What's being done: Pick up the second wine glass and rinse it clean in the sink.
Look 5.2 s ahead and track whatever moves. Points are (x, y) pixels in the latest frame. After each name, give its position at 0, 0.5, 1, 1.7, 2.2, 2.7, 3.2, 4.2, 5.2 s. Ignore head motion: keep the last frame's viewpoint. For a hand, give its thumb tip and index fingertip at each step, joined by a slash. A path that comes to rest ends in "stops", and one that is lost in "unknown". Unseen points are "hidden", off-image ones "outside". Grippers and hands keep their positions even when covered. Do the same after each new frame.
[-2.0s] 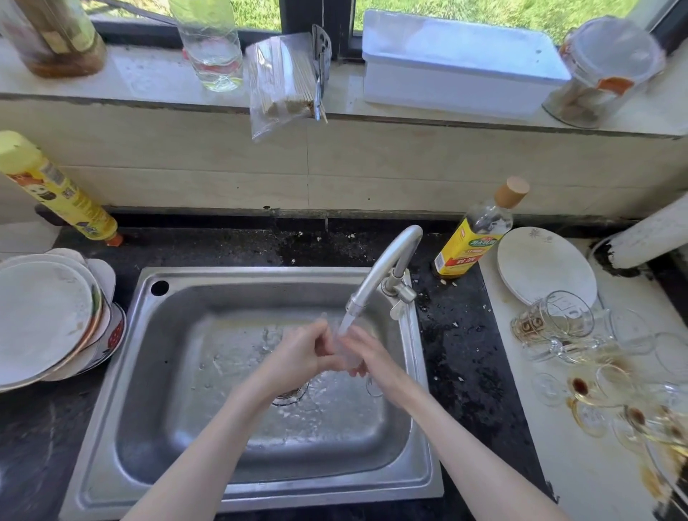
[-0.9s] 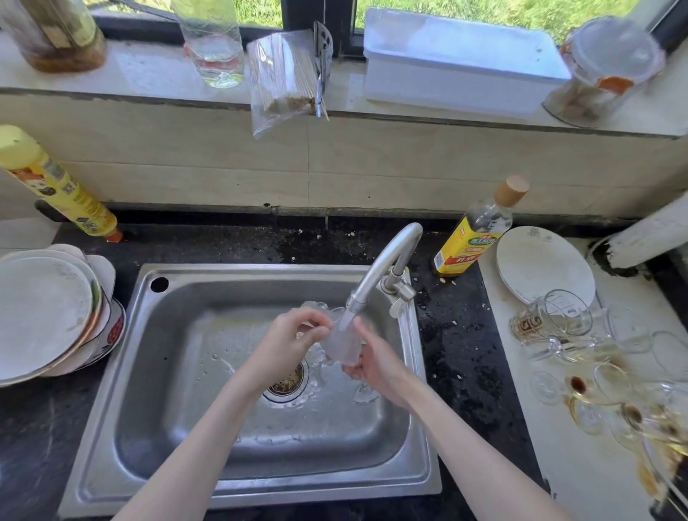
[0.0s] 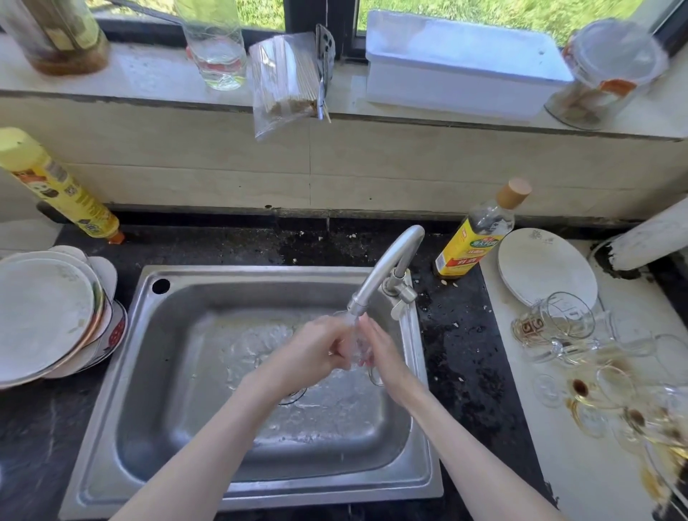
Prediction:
clear wine glass: (356, 344) (355, 358) (355, 363) (350, 356) (332, 357) (311, 332) (306, 351) (345, 335) (342, 342)
left hand: (345, 362)/(352, 355) (344, 376)/(357, 376) (344, 383)/(353, 379) (346, 349)/(341, 348) (328, 315)/(322, 338) (289, 300)/(287, 322) (300, 333)/(301, 351) (362, 350)/(355, 299) (359, 361)/(349, 315)
right hand: (360, 314)/(336, 329) (354, 318)/(328, 339) (351, 317)/(321, 355) (357, 314)/(324, 345) (334, 330)/(319, 362) (344, 323)/(341, 339) (340, 326)/(327, 324) (365, 341)/(355, 348) (387, 322)/(377, 319)

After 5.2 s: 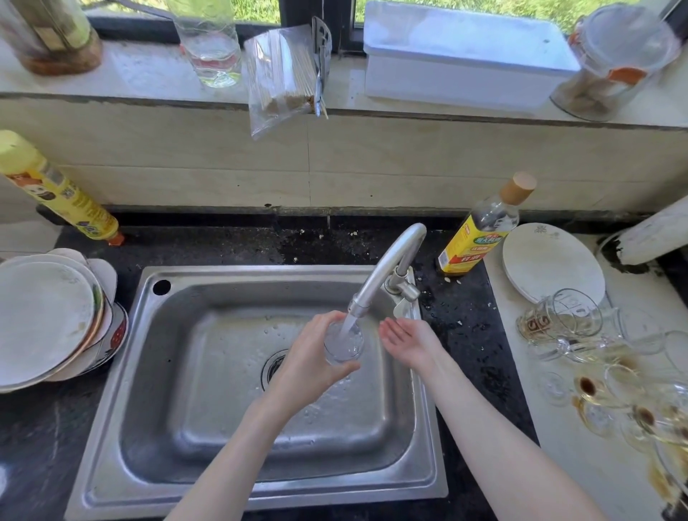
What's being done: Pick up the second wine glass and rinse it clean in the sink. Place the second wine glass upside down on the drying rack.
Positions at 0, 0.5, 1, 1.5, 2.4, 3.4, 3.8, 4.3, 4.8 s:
clear wine glass: (343, 344) (344, 336) (335, 334) (350, 347) (363, 356) outside hidden hidden hidden
metal faucet handle: (405, 305) (412, 293) stops
left hand: (361, 363)/(350, 316) (362, 354)/(349, 304) (354, 356)/(342, 312) (368, 370)/(357, 322) (360, 394)/(340, 349) outside unknown
right hand: (390, 321)/(380, 318) (424, 293)/(407, 294) (426, 295)/(409, 294) (347, 343)/(347, 345) (366, 349)/(364, 351) outside unknown

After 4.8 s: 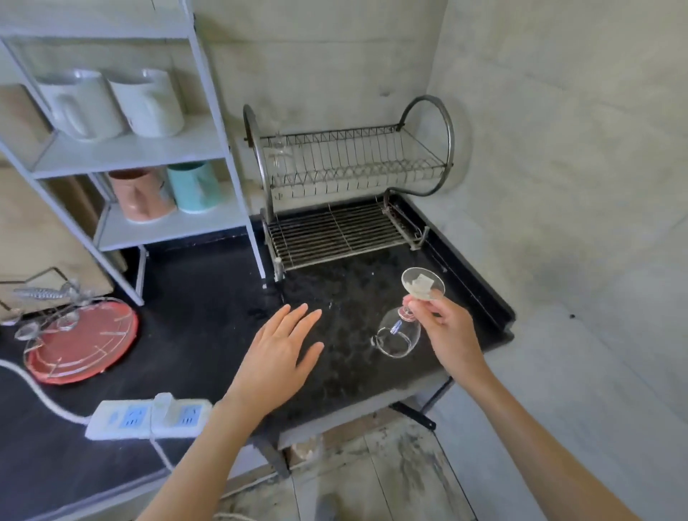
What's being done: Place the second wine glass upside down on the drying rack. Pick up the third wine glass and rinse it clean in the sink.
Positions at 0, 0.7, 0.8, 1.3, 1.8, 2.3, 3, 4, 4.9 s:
clear wine glass: (404, 321) (329, 129) (315, 134) (304, 150) (304, 150) (304, 150) hidden hidden hidden
left hand: (325, 342)/(318, 305) (300, 209)/(292, 177) (296, 213)/(288, 181) (292, 218)/(285, 184) (302, 195)/(292, 166) (295, 324)/(269, 297) unknown
right hand: (409, 302)/(401, 299) (328, 111)/(324, 114) (315, 117)/(310, 119) (302, 133)/(298, 136) (316, 138)/(318, 128) (302, 267)/(284, 232) unknown

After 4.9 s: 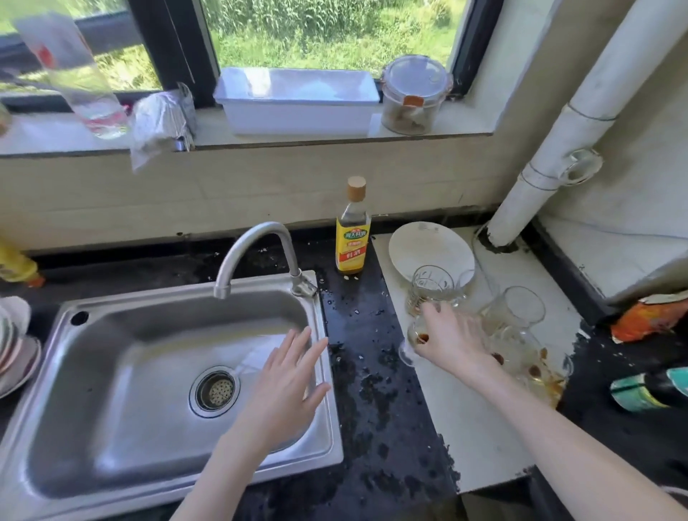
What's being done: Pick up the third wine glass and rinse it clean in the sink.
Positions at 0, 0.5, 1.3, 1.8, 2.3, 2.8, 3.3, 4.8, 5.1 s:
clear wine glass: (427, 333) (254, 357) (247, 359) (242, 364) (239, 377) (247, 403) (243, 369) (248, 374) (250, 366)
metal faucet handle: (307, 288) (307, 288) (298, 289) (300, 291) (294, 298) stops
left hand: (329, 374)/(326, 330) (234, 387)/(227, 338) (235, 359)/(224, 328) (232, 365)/(221, 332) (229, 363)/(223, 354) (229, 368)/(228, 392) (232, 368)/(223, 342) (222, 356)/(213, 362) (214, 353)/(212, 342)
right hand: (415, 340)/(425, 310) (190, 372)/(225, 326) (293, 297)/(295, 281) (286, 327)/(294, 297) (264, 329)/(270, 323) (229, 363)/(237, 373) (229, 347)/(233, 344) (232, 342)/(224, 367) (235, 335)/(221, 349)

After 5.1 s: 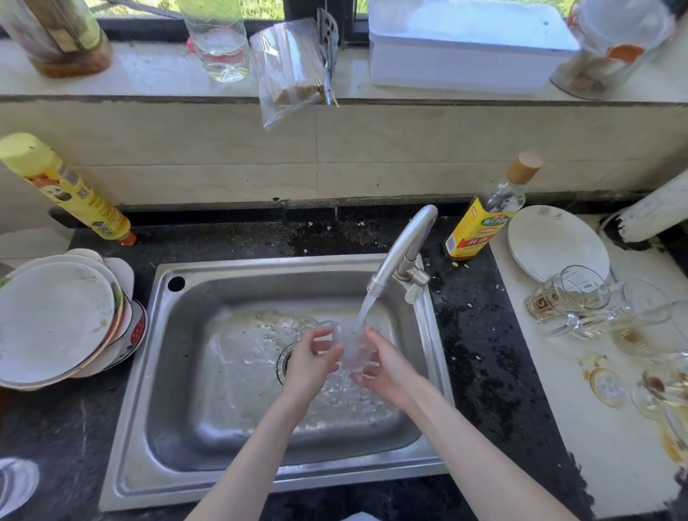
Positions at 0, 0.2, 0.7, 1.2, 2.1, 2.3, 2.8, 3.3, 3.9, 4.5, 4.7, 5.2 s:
clear wine glass: (353, 350) (357, 347) (359, 346) (365, 339) (361, 342) (367, 338) (364, 339) (363, 346) (366, 343) (370, 342) (369, 337) (367, 337)
left hand: (340, 344)/(336, 331) (346, 343)/(337, 323) (355, 344)/(356, 322) (360, 347)/(358, 342) (365, 360)/(374, 361) (363, 352)/(359, 344) (364, 351)/(358, 343) (357, 371)/(371, 373) (358, 356)/(361, 351) (354, 363)/(373, 365) (360, 352)/(353, 341) (367, 349)/(349, 340)
right hand: (361, 326)/(349, 341) (368, 321)/(347, 330) (374, 309)/(342, 323) (362, 314)/(349, 325) (364, 300)/(345, 332) (362, 303)/(347, 324) (354, 312)/(343, 324) (357, 304)/(339, 337) (363, 304)/(346, 340) (368, 302)/(348, 326) (372, 301)/(354, 320) (365, 312)/(345, 323)

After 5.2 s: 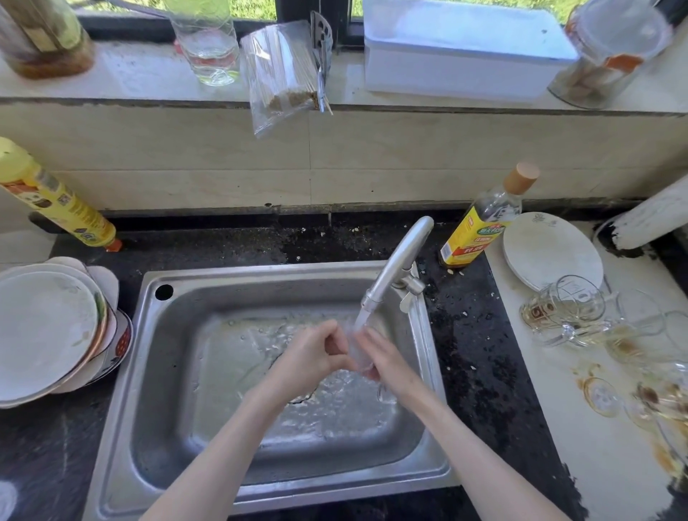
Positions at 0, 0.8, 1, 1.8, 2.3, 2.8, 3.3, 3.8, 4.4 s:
clear wine glass: (361, 351) (356, 354) (342, 360) (357, 347) (357, 347) (364, 341) (330, 321) (336, 319) (323, 315)
left hand: (361, 364)/(343, 355) (355, 330)/(343, 341) (334, 317)/(338, 340) (357, 318)/(361, 314) (343, 310)/(353, 317) (355, 314)/(351, 325) (304, 299)/(311, 310) (320, 291)/(316, 308) (304, 283)/(304, 300)
right hand: (359, 324)/(339, 336) (371, 318)/(334, 355) (342, 337)/(323, 341) (368, 327)/(340, 350) (362, 331)/(344, 356) (370, 323)/(356, 347) (356, 327)/(343, 338) (346, 338)/(348, 350) (355, 323)/(344, 337)

